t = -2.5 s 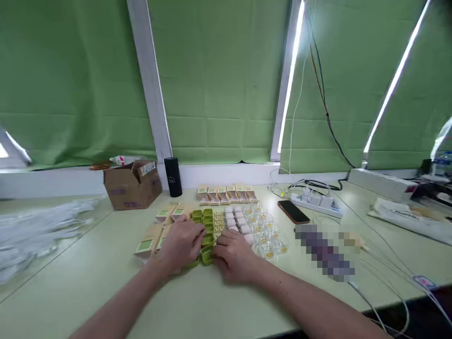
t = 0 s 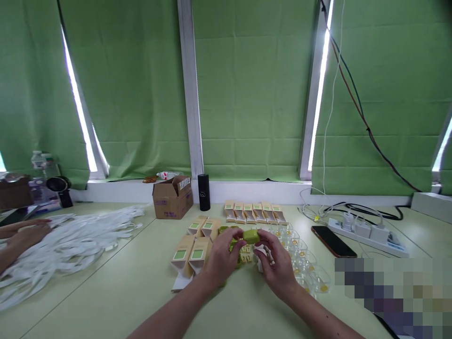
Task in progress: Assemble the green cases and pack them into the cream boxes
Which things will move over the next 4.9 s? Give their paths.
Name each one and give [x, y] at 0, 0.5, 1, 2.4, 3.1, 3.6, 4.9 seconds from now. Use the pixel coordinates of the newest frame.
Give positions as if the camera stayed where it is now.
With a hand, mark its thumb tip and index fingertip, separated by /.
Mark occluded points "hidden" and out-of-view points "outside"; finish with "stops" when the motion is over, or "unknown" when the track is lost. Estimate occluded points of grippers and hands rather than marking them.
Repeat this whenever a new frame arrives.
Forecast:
green case shell: [251, 236] [255, 240] [254, 240] [236, 225] [236, 225] [237, 226] [246, 235]
small yellow ring piece: hidden hidden hidden hidden [248, 252] [255, 247] [262, 240]
left hand: [242, 239]/[244, 235] [249, 241]/[246, 243] [248, 241]/[250, 228] [242, 234]/[233, 218] [242, 233]/[232, 218] [244, 235]/[234, 219] [249, 246]/[243, 228]
right hand: [259, 249]/[258, 234] [256, 250]/[257, 235] [257, 250]/[257, 235] [255, 270]/[251, 273] [259, 253]/[245, 251] [258, 244]/[258, 242] [258, 242]/[260, 237]

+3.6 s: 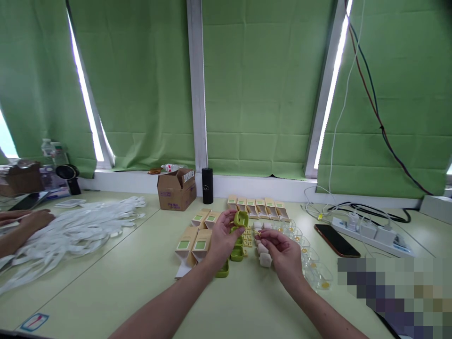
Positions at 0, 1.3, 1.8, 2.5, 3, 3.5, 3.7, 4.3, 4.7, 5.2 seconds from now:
green case shell: [241, 219] [249, 229] [253, 234] stops
small yellow ring piece: [258, 241] [265, 234] [260, 235] [259, 236] hidden hidden hidden hidden [247, 234] [247, 233]
left hand: [248, 228]/[238, 213] [252, 239]/[246, 221] [256, 247]/[251, 228] [256, 249]/[252, 229] [257, 249]/[252, 230] [256, 249]/[253, 230] [252, 242]/[250, 225] [248, 241]/[250, 223] [248, 233]/[248, 236] [248, 231]/[247, 237]
right hand: [261, 238]/[261, 236] [262, 236]/[264, 231] [265, 236]/[258, 234] [263, 237]/[256, 237] [261, 238]/[255, 240] [261, 239]/[254, 238] [264, 242]/[257, 232] [261, 241]/[257, 226] stops

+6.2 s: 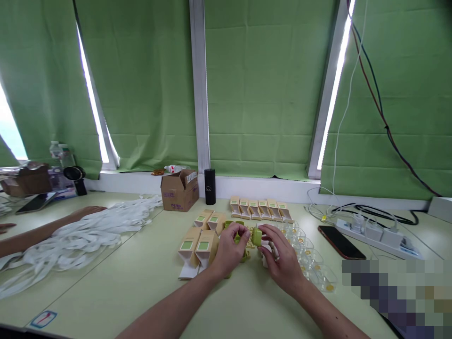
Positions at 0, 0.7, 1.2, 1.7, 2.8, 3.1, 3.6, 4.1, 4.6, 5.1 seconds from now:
left hand: [250, 232]/[249, 238] [248, 229]/[247, 236] [250, 240]/[252, 223] [249, 238]/[256, 222] [252, 240]/[257, 224] [253, 241]/[257, 224] [253, 242]/[257, 225] [253, 241]/[257, 224] [254, 233]/[253, 222] [250, 228]/[251, 246]
right hand: [263, 245]/[258, 228] [264, 245]/[258, 228] [263, 241]/[260, 223] [262, 238]/[255, 230] [264, 240]/[253, 232] [265, 241]/[255, 236] [266, 241]/[254, 235] [266, 241]/[254, 234] [267, 244]/[262, 229] [262, 243]/[257, 229]

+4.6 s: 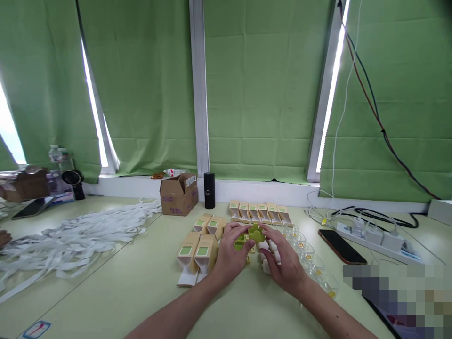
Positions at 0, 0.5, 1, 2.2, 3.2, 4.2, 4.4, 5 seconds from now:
green case shell: [256, 234] [255, 241] [260, 240] [242, 225] [245, 227] [251, 232] [251, 233] [253, 237]
small yellow ring piece: hidden [254, 245] hidden hidden hidden hidden hidden [246, 236]
white rounded insert: [266, 267] [266, 267] [266, 267] [267, 264] [270, 233] [268, 235] [267, 234] [264, 238]
left hand: [254, 238]/[253, 227] [250, 233]/[252, 251] [250, 250]/[258, 226] [240, 227]/[241, 220] [244, 229]/[244, 219] [250, 232]/[250, 221] [250, 232]/[252, 223] [254, 236]/[253, 228]
right hand: [267, 249]/[262, 233] [262, 248]/[257, 233] [263, 246]/[261, 233] [271, 274]/[268, 262] [275, 232]/[269, 229] [265, 241]/[263, 227] [266, 236]/[262, 227] [262, 240]/[259, 233]

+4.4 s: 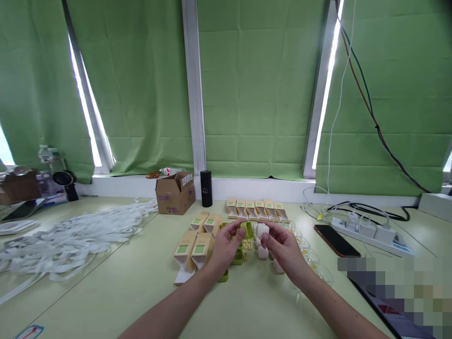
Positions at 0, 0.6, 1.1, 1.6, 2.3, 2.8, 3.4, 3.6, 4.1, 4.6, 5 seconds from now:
white rounded insert: [262, 231] [259, 235] [259, 236] [259, 238] [258, 238] [252, 235] [254, 240] stops
left hand: [246, 229]/[248, 221] [250, 233]/[249, 225] [252, 235]/[250, 227] [254, 238]/[250, 230] [254, 246]/[255, 226] [255, 237]/[253, 222] [257, 243]/[258, 226] [258, 244]/[258, 225] [259, 240]/[257, 225] stops
right hand: [261, 233]/[258, 224] [258, 236]/[255, 230] [257, 236]/[253, 231] [257, 237]/[252, 229] [255, 238]/[254, 237] [258, 245]/[254, 229] [260, 245]/[251, 233] [258, 245]/[252, 235] [259, 244]/[250, 233] stops

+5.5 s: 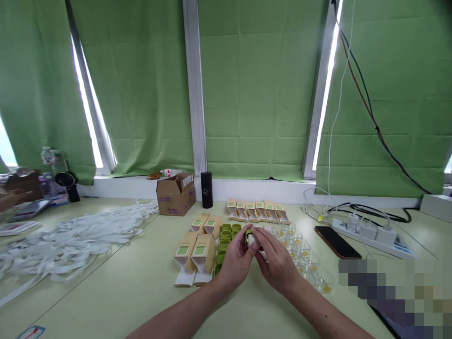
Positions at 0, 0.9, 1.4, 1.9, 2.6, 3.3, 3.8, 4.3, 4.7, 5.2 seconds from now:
green case shell: [249, 236] [248, 235] [251, 235] [254, 233] [255, 240] [250, 232] [244, 228] [238, 226] stops
small yellow ring piece: hidden hidden hidden hidden [255, 243] [245, 227] hidden hidden hidden hidden
white rounded insert: [251, 240] [250, 238] [251, 239] [258, 230] [257, 230] [254, 237] [248, 233] [243, 229] stops
clear cover with yellow dot: [324, 283] [324, 283] [324, 283] [324, 283] [324, 283] [324, 283] [324, 283] [324, 283] [317, 284] [290, 261]
left hand: [259, 242]/[254, 223] [256, 240]/[255, 228] [254, 239]/[253, 224] [244, 232]/[244, 220] [248, 244]/[254, 231] [254, 236]/[250, 225] [241, 225]/[247, 235] [235, 221]/[242, 229] stops
right hand: [258, 247]/[252, 230] [257, 246]/[251, 229] [257, 247]/[256, 226] [259, 241]/[261, 224] [261, 234]/[259, 237] [263, 236]/[257, 247] [266, 233]/[259, 239] [297, 249]/[294, 251] [315, 285]/[308, 286] [297, 263]/[299, 269]

